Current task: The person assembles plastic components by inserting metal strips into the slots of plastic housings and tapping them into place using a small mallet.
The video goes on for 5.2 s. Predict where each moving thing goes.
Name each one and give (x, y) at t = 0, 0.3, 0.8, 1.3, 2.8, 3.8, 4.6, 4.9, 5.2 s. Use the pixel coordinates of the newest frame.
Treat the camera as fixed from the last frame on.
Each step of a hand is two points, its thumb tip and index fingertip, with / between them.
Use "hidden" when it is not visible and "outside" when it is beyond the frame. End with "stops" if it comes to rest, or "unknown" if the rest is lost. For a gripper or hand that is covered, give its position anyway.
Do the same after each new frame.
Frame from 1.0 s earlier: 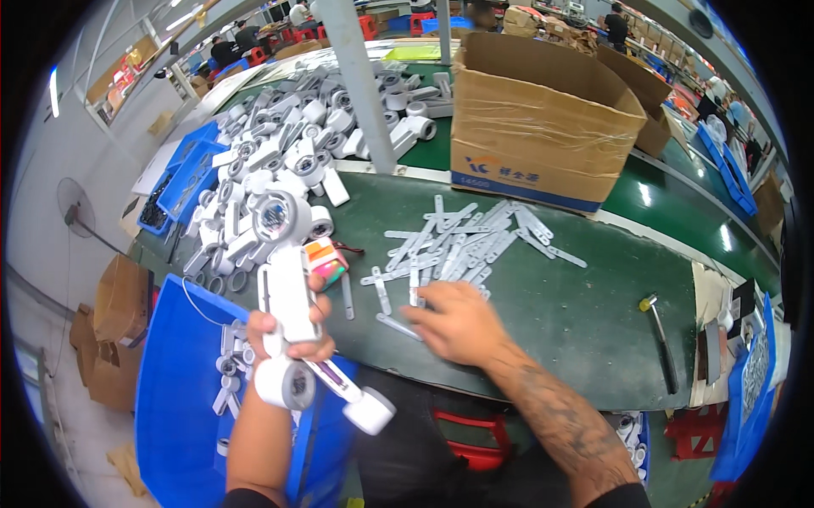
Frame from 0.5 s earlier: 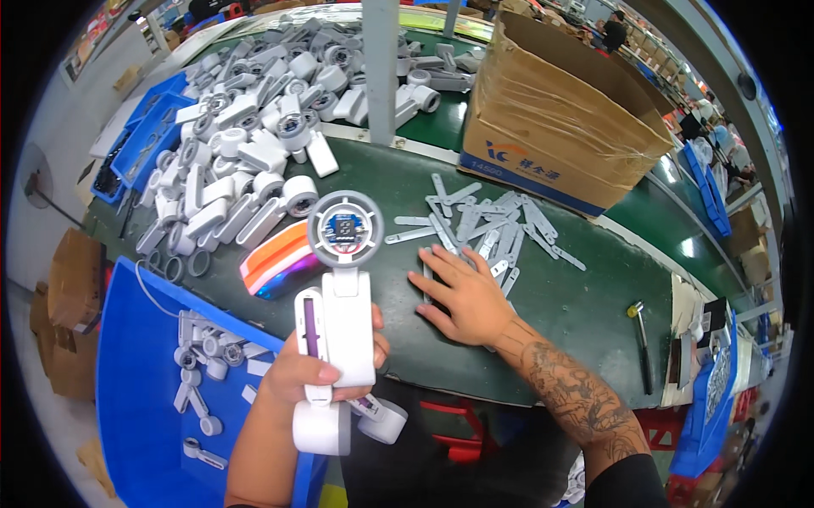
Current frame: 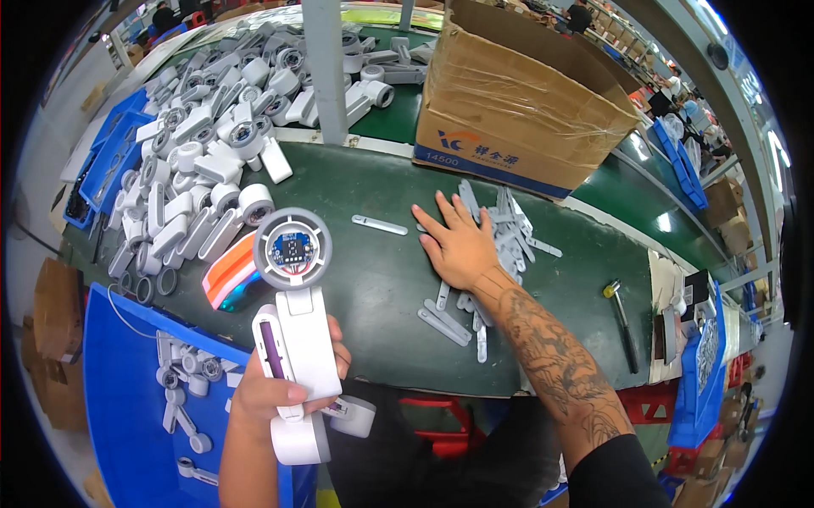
bunch of three white handheld fan housings: (300, 345) (309, 344) (332, 299) (394, 202) (380, 220) stops
pile of flat gray strips: (490, 248) (510, 258) (519, 269) (510, 270) stops
pair of white handheld fan housings: hidden hidden hidden hidden (259, 363) (254, 384) (240, 288) (367, 223) (389, 207)
left hand: (298, 398)/(337, 328) (306, 395)/(338, 327) (359, 335)/(359, 277) (409, 215)/(379, 193) (277, 386)/(240, 357) (263, 399)/(253, 365) (223, 308)/(258, 256) (321, 223)/(380, 210) (275, 229)/(306, 175)
right hand: (421, 240)/(417, 208) (377, 252)/(366, 212) (546, 285)/(563, 244) (588, 318)/(610, 296) (615, 306)/(625, 292) (599, 318)/(614, 304) stops

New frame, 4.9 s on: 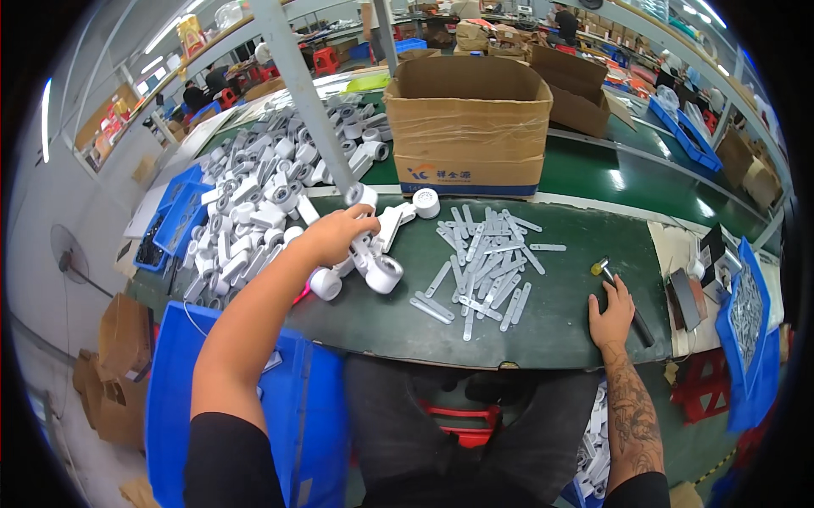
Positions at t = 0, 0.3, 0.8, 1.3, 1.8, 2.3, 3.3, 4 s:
pair of white handheld fan housings: (369, 244) (384, 231) stops
pair of white handheld fan housings: hidden hidden (320, 437) (325, 429) (231, 343) (378, 294) (369, 287) (369, 287)
left hand: (337, 246)/(375, 232) (303, 248)/(316, 212) (299, 471)/(292, 437) (342, 443)/(344, 405) (236, 358)/(200, 322) (373, 302)/(418, 271) (373, 251)/(399, 219) (213, 462)/(222, 461)
right hand: (595, 299)/(607, 284) (597, 299)/(608, 284) (616, 283)/(624, 270) (616, 293)/(624, 280) (608, 296)/(618, 282) (603, 301)/(613, 287) (599, 303)/(610, 289) (593, 299)/(604, 288)

